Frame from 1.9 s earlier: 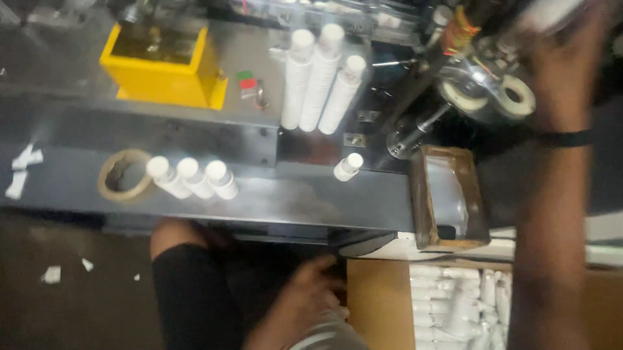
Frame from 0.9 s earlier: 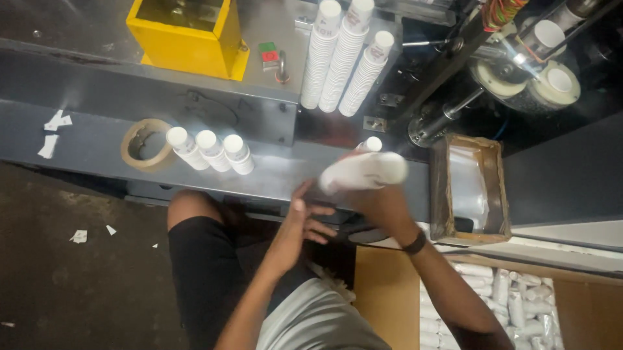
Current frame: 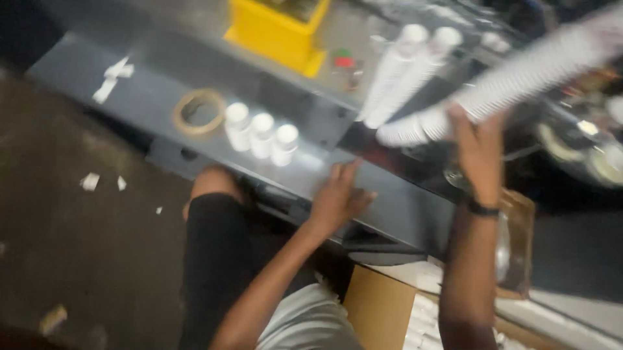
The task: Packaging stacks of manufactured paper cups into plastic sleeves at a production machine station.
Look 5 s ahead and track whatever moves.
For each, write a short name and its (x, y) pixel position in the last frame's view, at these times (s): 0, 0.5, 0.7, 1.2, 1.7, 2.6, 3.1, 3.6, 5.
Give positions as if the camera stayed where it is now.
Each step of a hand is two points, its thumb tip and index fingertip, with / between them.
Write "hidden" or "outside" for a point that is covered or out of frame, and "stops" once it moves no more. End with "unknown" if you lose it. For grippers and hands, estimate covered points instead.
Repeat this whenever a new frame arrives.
long stack of paper cups: (516, 83) (364, 142) (344, 142) (351, 131) (358, 146) (353, 174) (357, 201) (354, 198) (348, 192)
tall stack of paper cups: (414, 78) (414, 78) (414, 78) (414, 78) (414, 78) (414, 78) (414, 78) (406, 95) (410, 206)
left hand: (373, 193)/(357, 161) (308, 182)/(279, 172) (307, 182)/(278, 170) (317, 186)/(289, 176) (328, 195)/(297, 177) (335, 201)/(315, 181) (359, 222)/(343, 199) (356, 214)/(337, 200) (371, 227)/(355, 208)
right hand: (456, 117)/(487, 92) (337, 160)/(353, 127) (307, 162)/(319, 127) (320, 158)/(315, 141) (315, 174)/(319, 144) (334, 191)/(345, 158) (355, 213)/(362, 182) (364, 137)/(404, 111) (375, 223)/(378, 202)

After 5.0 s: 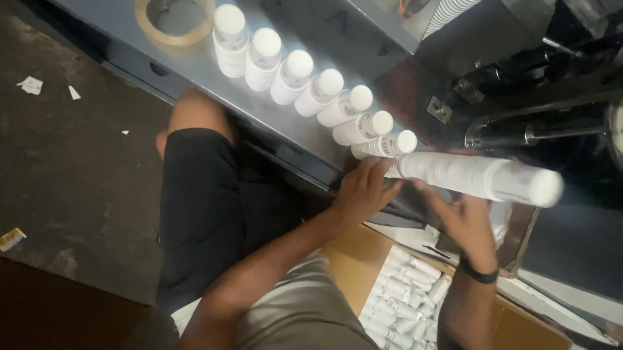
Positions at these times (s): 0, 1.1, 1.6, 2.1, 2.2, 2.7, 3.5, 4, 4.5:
tall stack of paper cups: (472, 177) (463, 168) (456, 188) (486, 150) (436, 129) (443, 121) stops
clear plastic sleeve: hidden hidden hidden hidden hidden (514, 216) (412, 266) (321, 230) (318, 232)
left hand: (400, 184)/(390, 161) (397, 186)/(391, 159) (417, 203)/(404, 175) (406, 194)/(395, 173) (402, 197)/(395, 178) (405, 206)/(402, 188) (418, 253)/(421, 249) (319, 237)/(309, 232) (291, 233)/(299, 220)
right hand: (418, 187)/(427, 163) (421, 180)/(428, 164) (438, 200)/(461, 173) (452, 155)/(489, 143) (427, 137)/(451, 123) (514, 219)/(514, 213) (431, 250)/(442, 236) (300, 251)/(321, 206) (366, 200)/(360, 181)

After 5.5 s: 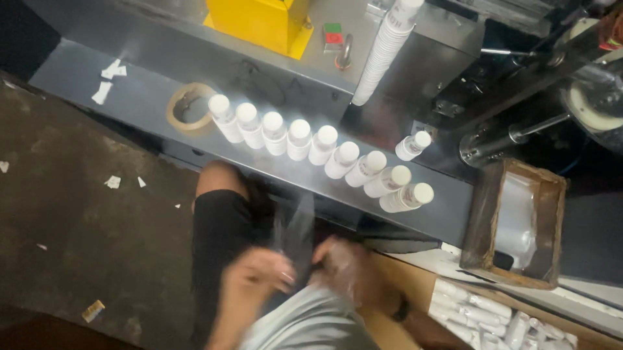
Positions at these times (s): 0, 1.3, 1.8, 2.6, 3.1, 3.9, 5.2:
short stack of paper cups: (407, 197) (415, 204) (398, 286) hidden hidden hidden hidden
clear plastic sleeve: (295, 233) (424, 211) (395, 283) hidden hidden hidden hidden
clear plastic sleeve: hidden hidden (347, 332) (374, 273) (327, 247) (404, 208) hidden
left hand: (278, 268)/(280, 271) (399, 238)/(411, 228) (365, 275)/(364, 260) (368, 275)/(368, 277) (326, 293)/(319, 290) (387, 233)/(401, 218) (341, 253)/(367, 257)
right hand: (320, 265)/(325, 264) (451, 215)/(449, 196) (335, 312)/(340, 302) (369, 292)/(380, 246) (387, 253)/(391, 249) (416, 199)/(411, 184) (379, 292)/(376, 231)

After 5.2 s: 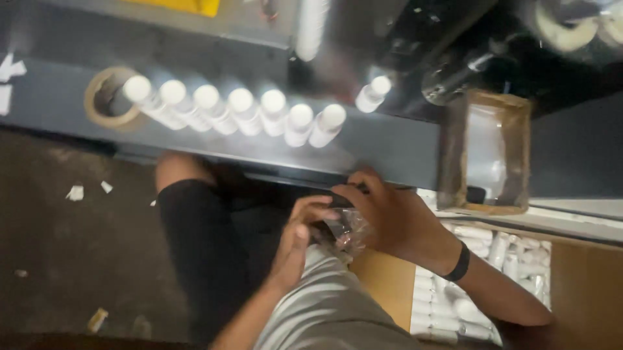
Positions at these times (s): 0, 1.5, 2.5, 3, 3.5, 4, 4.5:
long stack of paper cups: (327, 125) (319, 134) (298, 234) (221, 236) hidden hidden hidden
clear plastic sleeve: (346, 229) (331, 141) (298, 229) (224, 237) hidden hidden hidden
clear plastic sleeve: hidden hidden hidden (358, 216) (301, 245) (277, 229) (271, 231)
left hand: (301, 222)/(332, 218) (325, 166)/(328, 149) (305, 235)/(295, 213) (262, 237)/(267, 233) (286, 239)/(288, 241) (282, 262)/(279, 261) (272, 237)/(265, 234)
right hand: (352, 251)/(337, 189) (343, 138)/(326, 113) (311, 229)/(317, 220) (340, 219)/(343, 175) (295, 271)/(296, 230) (289, 270)/(291, 264) (294, 263)/(291, 258)

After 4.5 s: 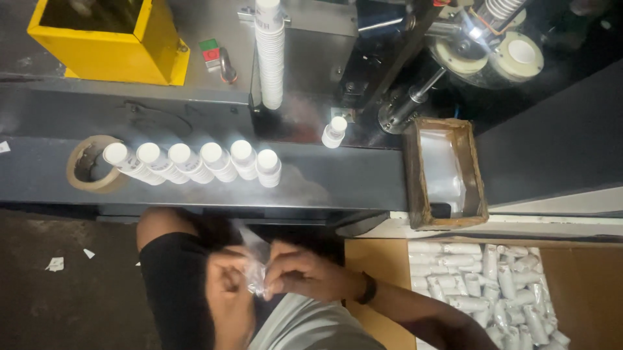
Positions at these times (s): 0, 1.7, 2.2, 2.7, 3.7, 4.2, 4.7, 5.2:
short stack of paper cups: (269, 167) (298, 272) hidden hidden hidden hidden hidden hidden
clear plastic sleeve: (252, 261) (290, 274) hidden hidden hidden hidden hidden hidden
left hand: (254, 267)/(247, 265) (276, 278)/(279, 266) (130, 223)/(137, 218) outside outside outside unknown

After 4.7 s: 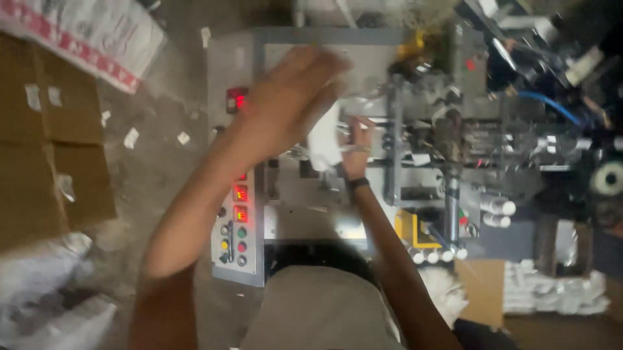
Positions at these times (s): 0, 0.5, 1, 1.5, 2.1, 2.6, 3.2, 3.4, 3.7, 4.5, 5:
clear plastic sleeve: hidden hidden hidden hidden hidden hidden hidden hidden hidden (490, 266) (490, 285)
left hand: (341, 85)/(344, 67) (341, 95)/(335, 91) (345, 96)/(335, 92) (230, 133)/(238, 135) (300, 166)/(301, 160) (277, 141)/(273, 136) (289, 185)/(286, 178) (299, 243)/(296, 241) (353, 277)/(351, 273) (446, 303)/(446, 297) (480, 288)/(480, 279)
right hand: (343, 134)/(352, 119) (335, 137)/(334, 123) (330, 135)/(333, 125) (328, 143)/(324, 131) (347, 149)/(341, 131) (380, 257)/(373, 242) (432, 235)/(437, 227) (426, 229)/(429, 221) (423, 252)/(427, 251) (492, 272)/(491, 269) (486, 299)/(490, 296)

